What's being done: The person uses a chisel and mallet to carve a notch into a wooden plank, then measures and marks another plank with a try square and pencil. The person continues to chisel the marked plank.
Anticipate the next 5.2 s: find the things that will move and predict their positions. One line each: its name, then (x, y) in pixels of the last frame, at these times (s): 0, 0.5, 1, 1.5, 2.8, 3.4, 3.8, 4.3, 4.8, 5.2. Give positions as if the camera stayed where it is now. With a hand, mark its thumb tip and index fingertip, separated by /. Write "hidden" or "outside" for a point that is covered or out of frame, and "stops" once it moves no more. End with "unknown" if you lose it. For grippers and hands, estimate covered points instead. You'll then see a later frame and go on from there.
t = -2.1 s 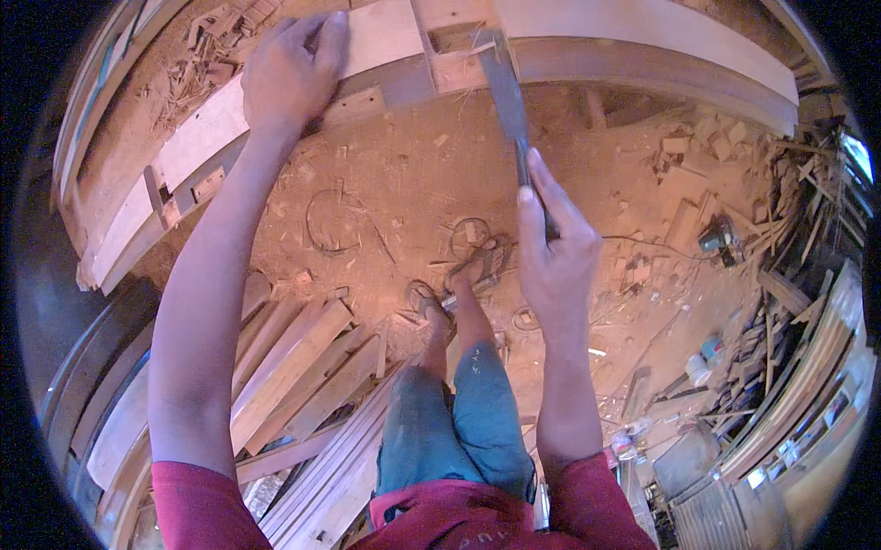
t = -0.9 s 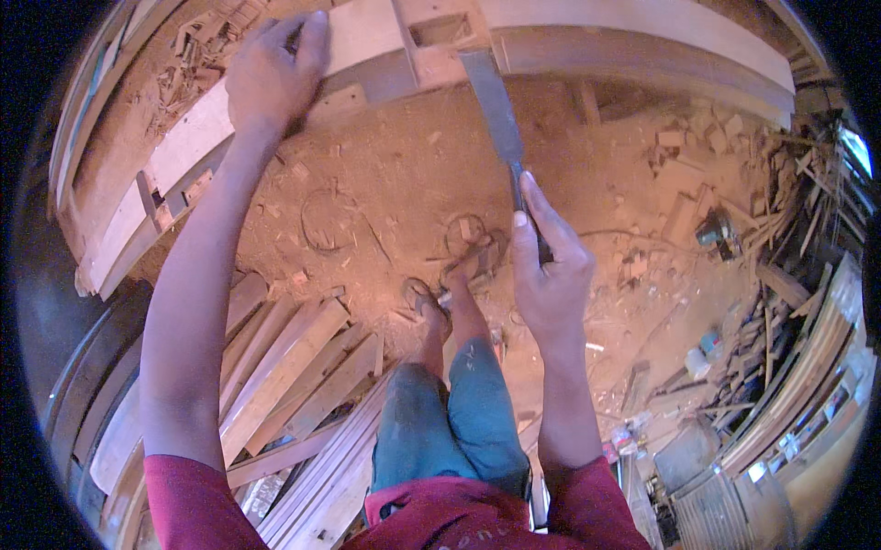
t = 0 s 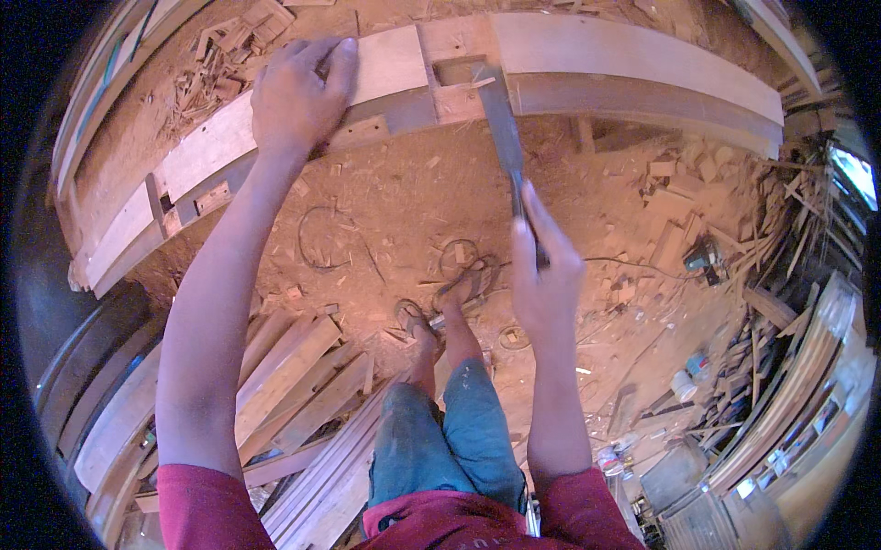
wide steel chisel with wooden handle: (515, 168) (518, 193) (506, 164) (499, 193) (482, 217) (477, 211) (476, 186) (474, 178) (510, 241) (489, 183)
right hand: (520, 224)/(528, 187) (527, 258)/(534, 217) (515, 231)/(524, 191) (509, 252)/(516, 209) (486, 275)/(496, 237) (480, 271)/(489, 227) (483, 257)/(492, 217) (478, 247)/(490, 207) (515, 307)/(525, 274) (500, 239)/(509, 202)

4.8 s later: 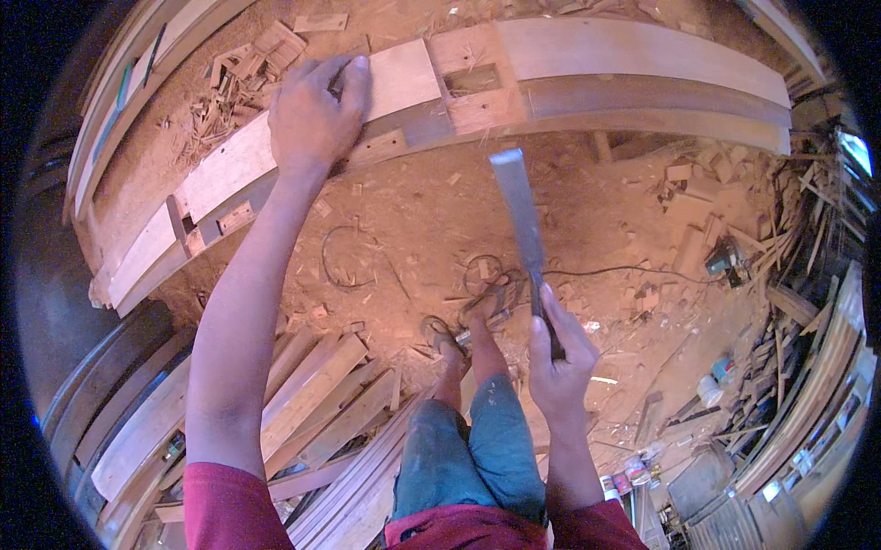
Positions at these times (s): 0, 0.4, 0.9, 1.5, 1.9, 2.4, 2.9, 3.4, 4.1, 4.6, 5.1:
wide steel chisel with wooden handle: (531, 258) (508, 203) (506, 227) (503, 216) (529, 235) (526, 247) (521, 196) (507, 245) outside (413, 9) (422, 34)
block-headed mallet: hidden hidden hidden hidden hidden hidden outside (747, 67) (669, 346) (699, 264) hidden
left hand: (364, 62)/(345, 60) (356, 60)/(341, 62) (359, 53)/(342, 53) (347, 62)/(334, 65) (355, 60)/(339, 61) (493, 295)/(563, 262) (565, 267)/(589, 247) (541, 308)/(556, 296) (489, 48)/(491, 13) (474, 57)/(470, 18) (471, 72)/(474, 46)
right hand: (539, 324)/(547, 290) (521, 257)/(528, 220) (514, 285)/(522, 250) (514, 271)/(520, 235) (531, 310)/(545, 267) (542, 307)/(523, 277) unknown

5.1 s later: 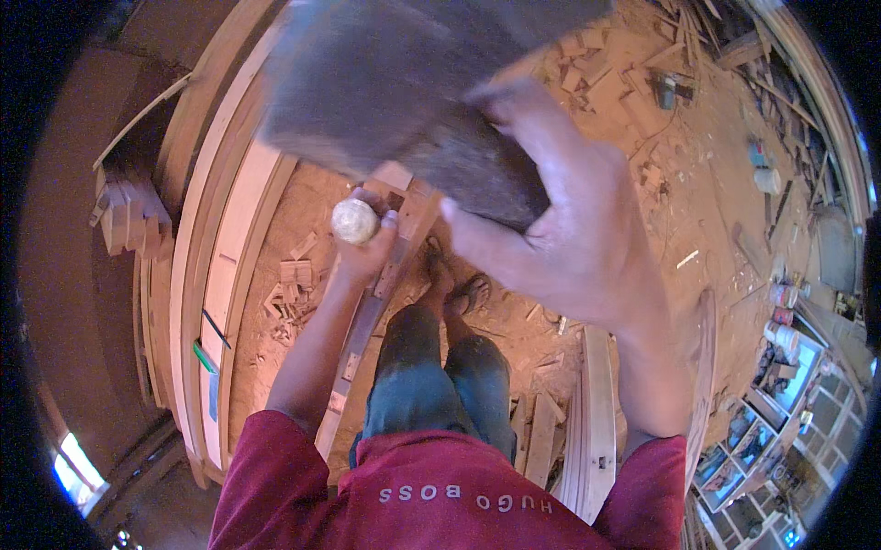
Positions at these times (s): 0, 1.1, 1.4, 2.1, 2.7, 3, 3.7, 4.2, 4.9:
wide steel chisel with wooden handle: (358, 220) (359, 176) (469, 256) (459, 269) (449, 258) (435, 254) (316, 323) (388, 414) (412, 403)
block-headed mallet: (427, 103) (568, 250) (605, 295) (570, 340) (547, 328) (556, 324) (478, 156) (420, 95) (411, 114)
left hand: (393, 214)/(382, 202) (397, 179)/(383, 165) (510, 283)/(518, 252) (489, 294)/(495, 277) (480, 289)/(490, 266) (465, 282)/(476, 260) (332, 327)/(315, 311) (419, 415)/(398, 398) (346, 434)/(340, 432)
right hand: (460, 205)/(476, 117) (540, 282)/(556, 259) (578, 308)/(599, 291) (534, 350)/(549, 345) (515, 349)/(531, 342) (519, 341)/(538, 335) (467, 185)/(479, 163) (446, 105)/(427, 83) (427, 438)/(431, 413)

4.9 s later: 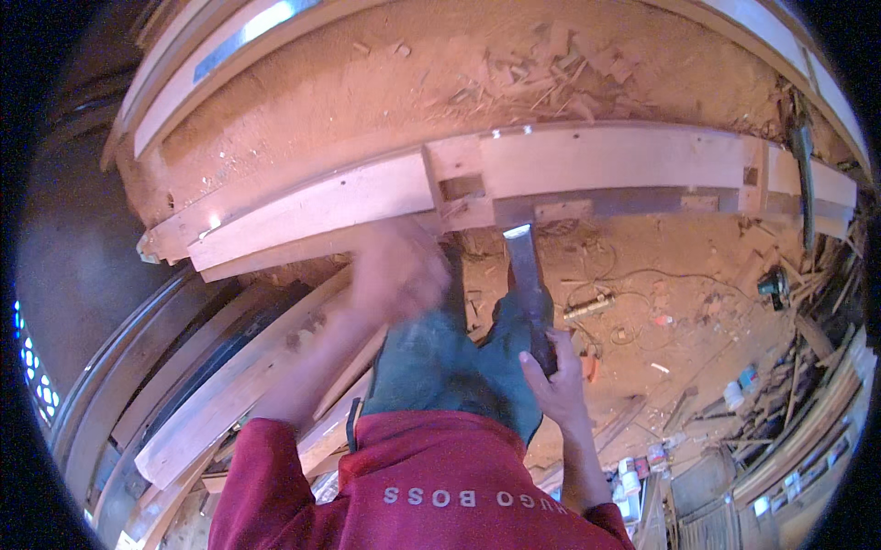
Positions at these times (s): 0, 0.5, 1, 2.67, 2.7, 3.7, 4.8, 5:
wide steel chisel with wooden handle: (533, 302) (512, 297) (508, 283) (498, 282) (497, 282) (489, 287) (486, 297) (483, 300)
left hand: (436, 274)/(430, 264) (371, 129)/(362, 135) (364, 124)/(354, 144) (371, 127)/(360, 126) (370, 126)/(361, 124) (370, 128)/(360, 130) stops
right hand: (520, 359)/(539, 331) (498, 336)/(520, 311) (505, 322)/(508, 298) (495, 323)/(499, 300) (495, 322)/(499, 298) (486, 323)/(490, 299) (484, 330)/(486, 307) (480, 332)/(484, 308)

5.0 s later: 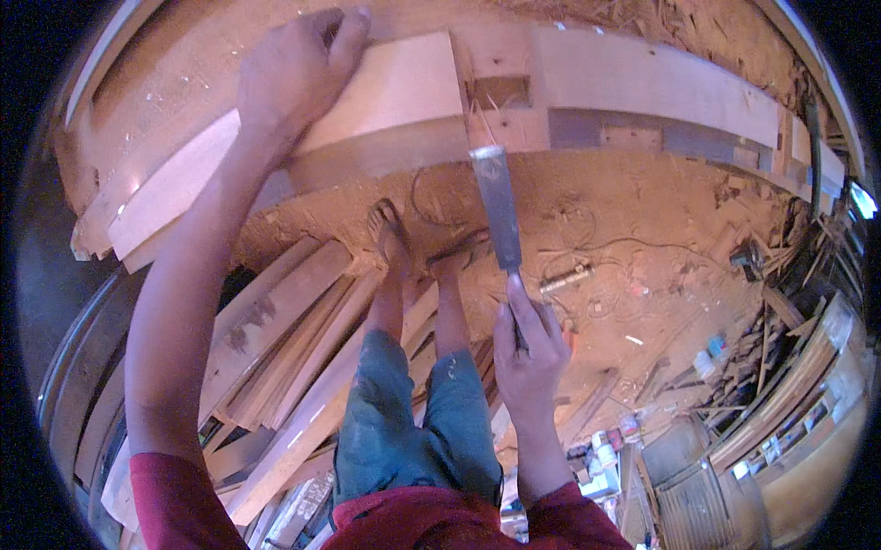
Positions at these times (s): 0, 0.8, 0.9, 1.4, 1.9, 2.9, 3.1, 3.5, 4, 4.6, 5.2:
wide steel chisel with wooden handle: (509, 260) (505, 238) (502, 196) (513, 257) (502, 231) (523, 248) (524, 257) (526, 249) (531, 247) (537, 254) (533, 231)
right hand: (504, 306)/(514, 271) (499, 287)/(509, 253) (500, 256)/(513, 217) (509, 309)/(521, 276) (498, 285)/(510, 249) (508, 297)/(525, 267) (513, 302)/(529, 270) (515, 295)/(532, 264) (525, 292)/(539, 260) (527, 304)/(541, 273) (527, 283)/(542, 250)

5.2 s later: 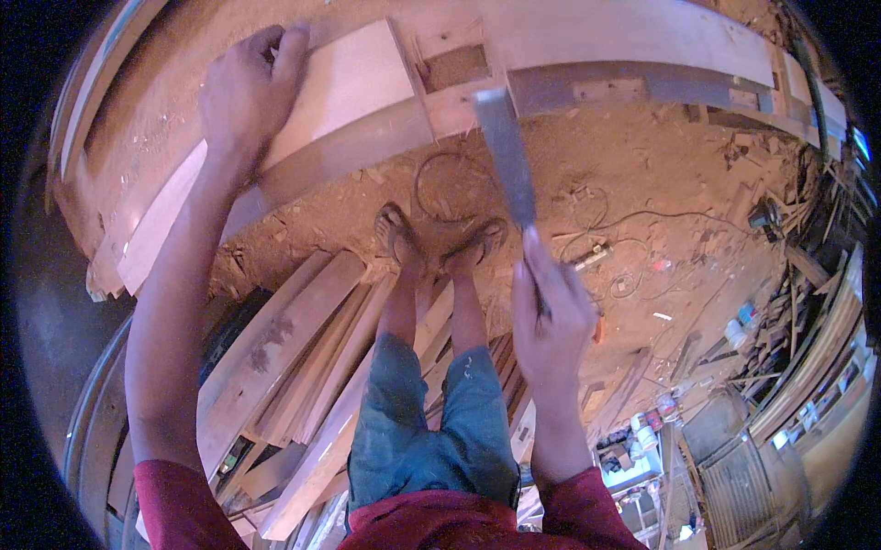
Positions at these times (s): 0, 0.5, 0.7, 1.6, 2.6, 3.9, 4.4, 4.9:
wide steel chisel with wooden handle: (523, 214) (519, 225) (527, 222) (524, 226) (515, 183) (520, 206) (516, 213) (500, 205)
right hand: (525, 272)/(535, 233) (512, 278)/(523, 242) (527, 275)/(536, 238) (526, 271)/(534, 235) (511, 247)/(524, 207) (525, 270)/(531, 232) (529, 268)/(530, 228) (503, 258)/(511, 218)

